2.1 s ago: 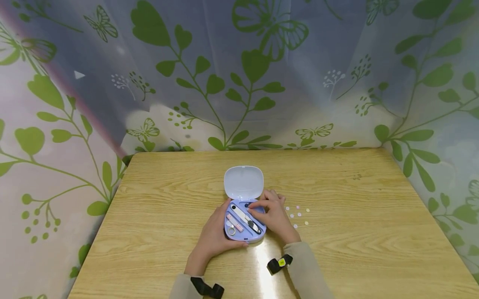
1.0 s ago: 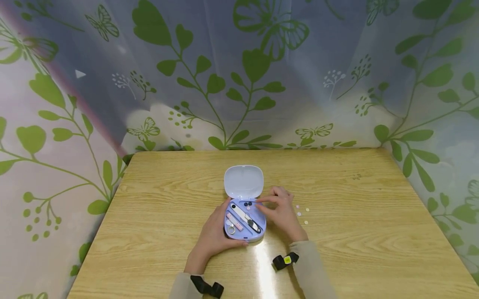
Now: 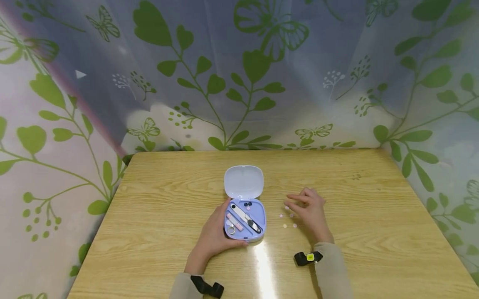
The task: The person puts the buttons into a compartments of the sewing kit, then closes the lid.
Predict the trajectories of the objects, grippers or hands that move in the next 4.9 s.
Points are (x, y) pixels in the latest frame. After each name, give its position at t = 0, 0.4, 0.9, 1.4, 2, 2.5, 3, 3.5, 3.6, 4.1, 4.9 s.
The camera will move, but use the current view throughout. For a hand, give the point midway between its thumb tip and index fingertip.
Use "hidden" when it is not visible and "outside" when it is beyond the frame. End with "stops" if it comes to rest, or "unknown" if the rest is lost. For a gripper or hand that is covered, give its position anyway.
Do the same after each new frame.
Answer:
small white button: (287, 208) (287, 208) (286, 207) (286, 207) (286, 208) (287, 208) (286, 205) (281, 201) (279, 200) (269, 199) (253, 206)
right hand: (284, 199) (286, 201) (285, 204) (285, 206) (285, 206) (285, 206) (285, 204) (280, 199) (279, 199) (268, 197) (254, 204)

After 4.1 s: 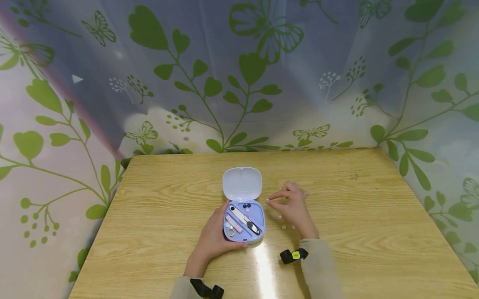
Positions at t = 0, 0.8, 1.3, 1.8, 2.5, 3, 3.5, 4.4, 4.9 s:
small white button: (267, 200) (252, 208) stops
right hand: (267, 199) (252, 205) (252, 206) (252, 205) (268, 199) (284, 201) (293, 204) stops

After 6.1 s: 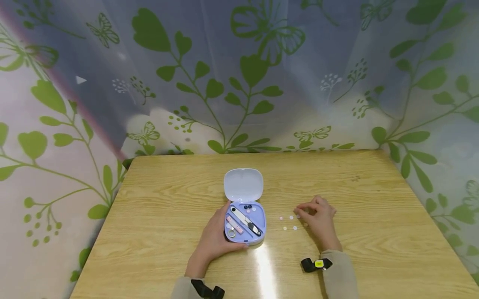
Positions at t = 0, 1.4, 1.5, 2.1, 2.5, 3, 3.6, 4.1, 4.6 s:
small pink button: (296, 208) (272, 204) (270, 203) (258, 211) (255, 214) stops
right hand: (293, 207) (273, 202) (270, 202) (258, 208) (255, 212) (254, 212) (261, 206) (272, 200) (286, 201)

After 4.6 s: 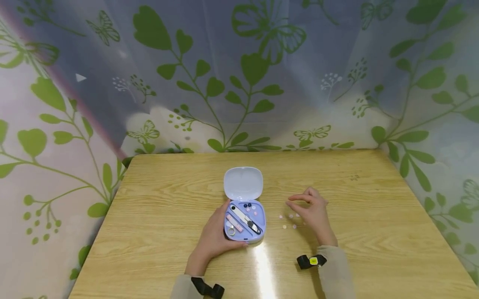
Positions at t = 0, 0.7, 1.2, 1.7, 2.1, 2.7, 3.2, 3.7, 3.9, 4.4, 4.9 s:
round white button: (297, 215) (297, 215) (297, 215) (298, 214) (297, 215) (297, 215) (298, 215) (296, 213) (294, 211) (283, 207) (269, 208)
right hand: (286, 200) (296, 206) (297, 213) (295, 212) (296, 213) (296, 213) (296, 213) (295, 212) (293, 210) (282, 206) (270, 207)

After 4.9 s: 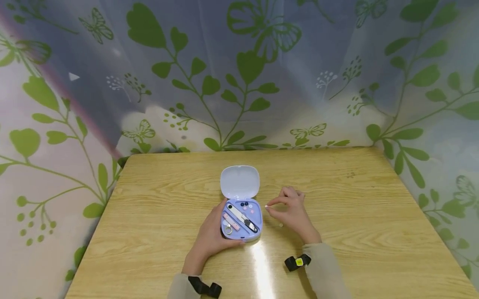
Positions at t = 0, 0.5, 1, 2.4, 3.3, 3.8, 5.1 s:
round white button: (266, 206) (258, 213) stops
right hand: (267, 205) (256, 212) (254, 214) (257, 207) (277, 208) (276, 212) (275, 211)

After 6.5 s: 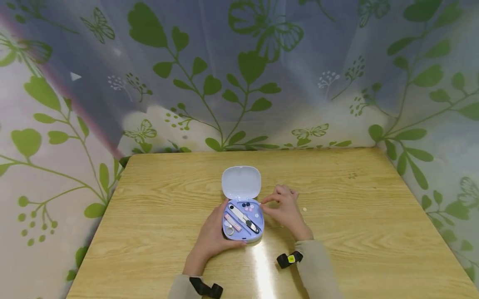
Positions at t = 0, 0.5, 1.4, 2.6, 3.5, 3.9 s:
right hand: (259, 203) (256, 206) (253, 206) (260, 202) (283, 204) (287, 209)

